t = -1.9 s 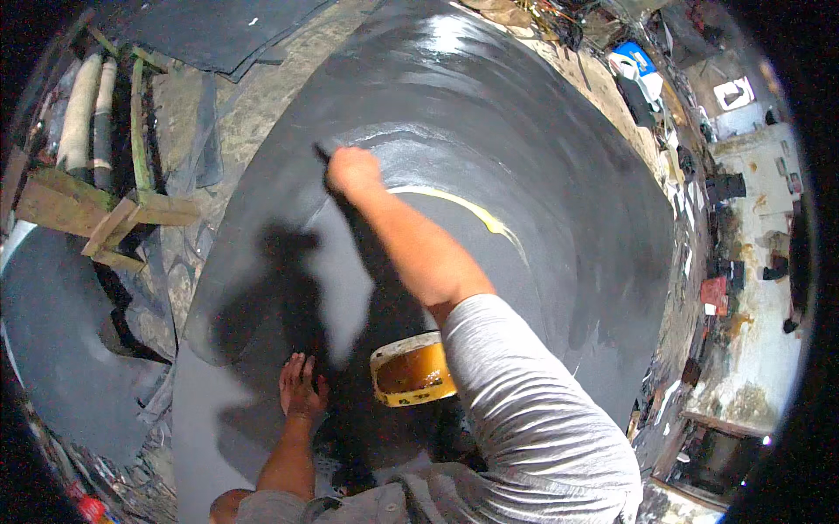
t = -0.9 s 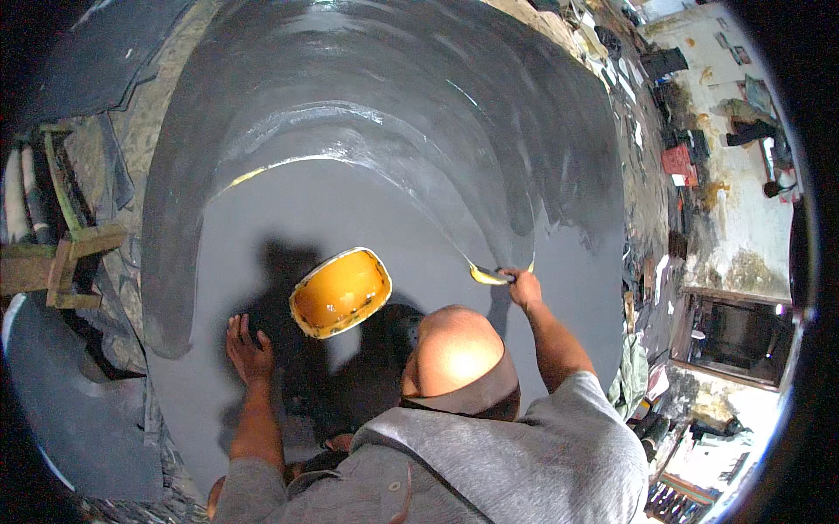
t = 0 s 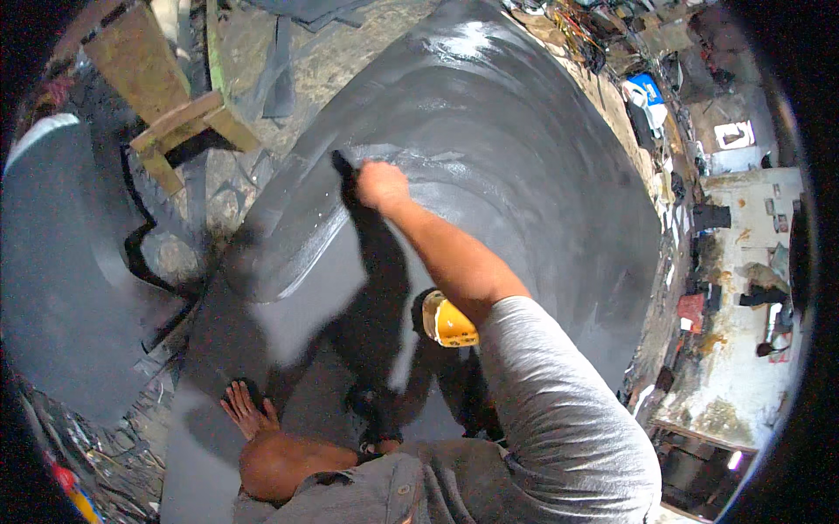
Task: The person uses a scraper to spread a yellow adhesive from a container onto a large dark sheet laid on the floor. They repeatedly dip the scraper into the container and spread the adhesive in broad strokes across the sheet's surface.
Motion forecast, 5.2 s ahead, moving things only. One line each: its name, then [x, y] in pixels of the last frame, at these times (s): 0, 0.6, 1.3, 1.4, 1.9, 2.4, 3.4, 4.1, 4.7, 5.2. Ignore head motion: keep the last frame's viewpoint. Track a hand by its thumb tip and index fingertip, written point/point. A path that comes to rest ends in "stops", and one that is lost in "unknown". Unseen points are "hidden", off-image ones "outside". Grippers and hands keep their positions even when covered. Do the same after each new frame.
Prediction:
black flat scraper: [345, 168] [455, 243] [499, 293] [512, 327] [577, 363] [552, 358] [473, 161] [278, 267] [492, 301] [534, 381]
plastic container of yellow adhesive: [451, 321] [451, 321] [453, 317] [442, 334] [428, 378] stops
left hand: [264, 400]/[242, 385] [254, 395]/[232, 380] [414, 346]/[429, 304] [398, 362]/[414, 321] [319, 328]/[302, 301] [237, 342]/[230, 358] [258, 351]/[245, 364] [265, 351]/[250, 364] [245, 341]/[236, 353] [350, 385]/[364, 328]
right hand: [366, 177]/[368, 177] [476, 242]/[475, 237] [518, 303]/[508, 292] [530, 332]/[518, 322] [572, 369]/[576, 367] [557, 356]/[557, 359] [471, 166]/[480, 165] [296, 252]/[289, 243] [506, 303]/[491, 297] [542, 390]/[545, 381]

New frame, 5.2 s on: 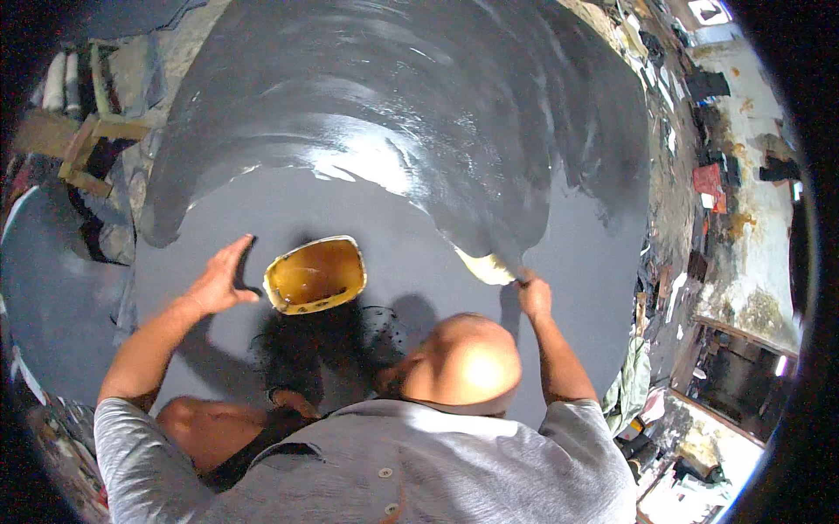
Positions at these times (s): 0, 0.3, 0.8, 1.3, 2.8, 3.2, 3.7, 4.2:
black flat scraper: [506, 272] [482, 251] [280, 161] [246, 231] [530, 350] [545, 403] [580, 414] [513, 380]
plastic container of yellow adhesive: [315, 275] [319, 276] [298, 314] [304, 312] [278, 302] [271, 282] [297, 272] [297, 280]
left hand: [251, 301]/[246, 239] [300, 324]/[275, 261] [276, 351]/[248, 312] [203, 366]/[174, 369] [220, 320]/[226, 307] [225, 287]/[232, 282] [221, 290]/[231, 286] [237, 289]/[244, 283]
right hand: [518, 282]/[522, 270] [480, 255]/[493, 256] [273, 170]/[284, 169] [253, 219]/[251, 221] [549, 359]/[541, 346] [538, 416]/[548, 407] [573, 419]/[583, 420] [542, 396]/[551, 391]

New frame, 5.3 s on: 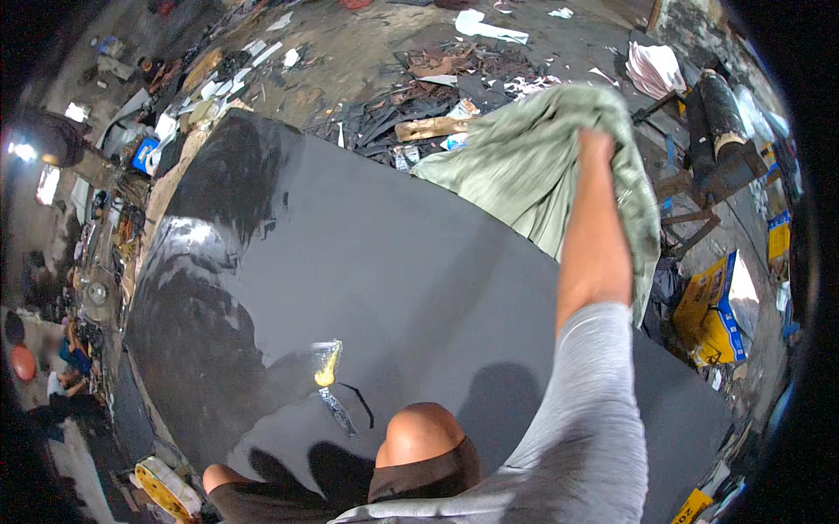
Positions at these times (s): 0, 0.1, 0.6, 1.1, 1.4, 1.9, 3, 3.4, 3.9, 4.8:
black flat scraper: [351, 405] [351, 405] [351, 405] [351, 405] [351, 405] [351, 405] [351, 405] [351, 405] [348, 413] [334, 373]
plastic container of yellow adhesive: [168, 489] [164, 487] [171, 481] [172, 473] [187, 481] [198, 494] [235, 502] [279, 465] [297, 461] [251, 416]
green tarp sheet: [551, 177] [572, 148] [585, 168] [611, 114] [582, 121] stops
left hand: [177, 503]/[182, 497] [173, 503]/[178, 496] [175, 503]/[180, 502] [177, 500]/[180, 496] [193, 512]/[197, 507] [218, 523]/[219, 522] outside [286, 503]/[285, 496] [304, 506]/[303, 496] [239, 449]/[228, 427]
right hand: [582, 136]/[586, 138] [617, 78]/[625, 74] [558, 224]/[593, 206] [602, 62]/[630, 50] [400, 235]/[415, 193] [440, 245]/[450, 227] [381, 282]/[383, 249] [373, 376]/[388, 365] [374, 425]/[368, 411] [344, 375]/[348, 359]

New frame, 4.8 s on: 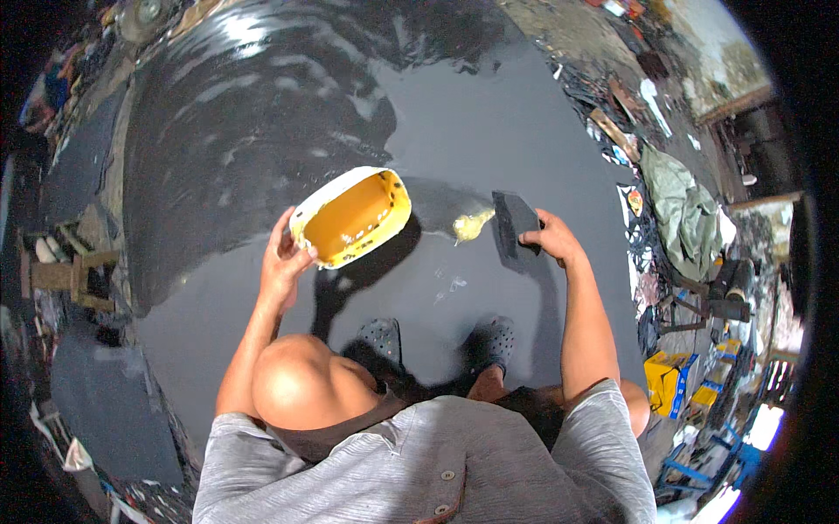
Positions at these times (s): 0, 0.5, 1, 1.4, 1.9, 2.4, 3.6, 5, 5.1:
black flat scraper: [515, 228] [524, 196] [493, 197] [459, 190] [438, 195] [347, 171] [607, 333] [597, 242] [593, 211]
plastic container of yellow adhesive: [350, 216] [424, 168] [420, 173] [400, 159] [361, 128] [225, 219] hidden hidden hidden
left hand: [314, 252]/[294, 214] [395, 192]/[372, 131] [391, 194]/[366, 137] [379, 180]/[349, 139] [299, 167]/[307, 153] [197, 272]/[192, 258] [200, 201]/[183, 196] unknown
right hand: [523, 235]/[524, 225] [534, 216]/[541, 196] [504, 222]/[503, 190] [479, 214]/[470, 182] [461, 211]/[441, 185] [371, 178]/[354, 160] [598, 347]/[599, 343] [597, 244]/[596, 255] [596, 213]/[596, 224]

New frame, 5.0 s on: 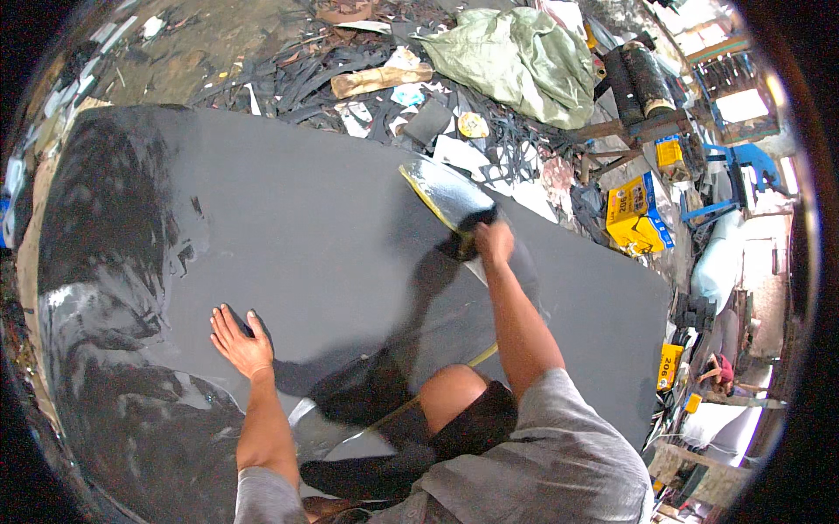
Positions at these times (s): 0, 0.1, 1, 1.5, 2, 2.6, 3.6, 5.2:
black flat scraper: [475, 231] [440, 204] hidden hidden [240, 108] [191, 135] [485, 274] [230, 165]
right hand: [476, 227]/[484, 233] [444, 198]/[454, 204] [351, 162]/[357, 166] [328, 166]/[337, 167] [224, 115]/[230, 118] [181, 127]/[189, 121] [504, 276]/[489, 269] [221, 159]/[229, 151]

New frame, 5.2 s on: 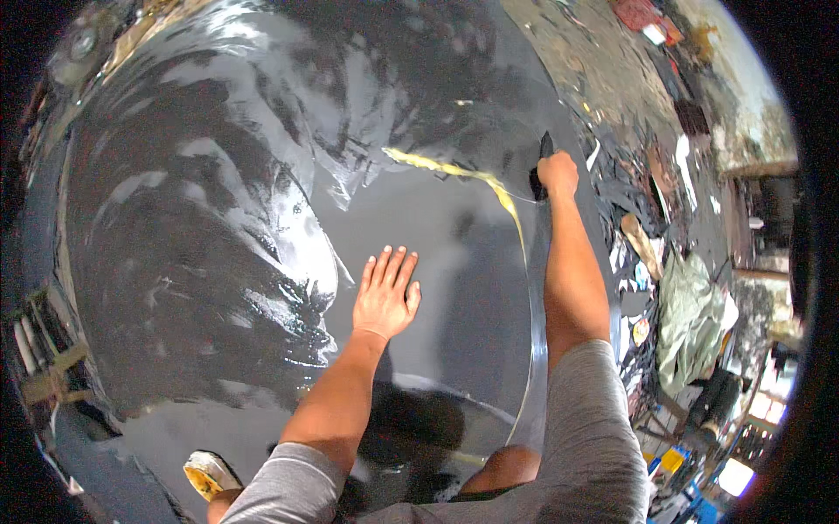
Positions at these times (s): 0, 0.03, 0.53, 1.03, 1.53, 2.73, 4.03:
black flat scraper: [541, 164] [538, 152] [548, 194] [377, 161] [311, 198] [508, 386] [472, 325]
left hand: [415, 284]/[412, 255] [415, 284]/[412, 255] [416, 280]/[414, 250] [258, 411]/[247, 410] [255, 426]/[247, 430] [227, 410]/[216, 414] [234, 414]/[222, 418]
right hand: [547, 154]/[551, 156] [540, 144]/[544, 145] [531, 187]/[538, 188] [375, 135]/[382, 132] [327, 183]/[316, 183] [517, 389]/[519, 394] [502, 330]/[482, 318]

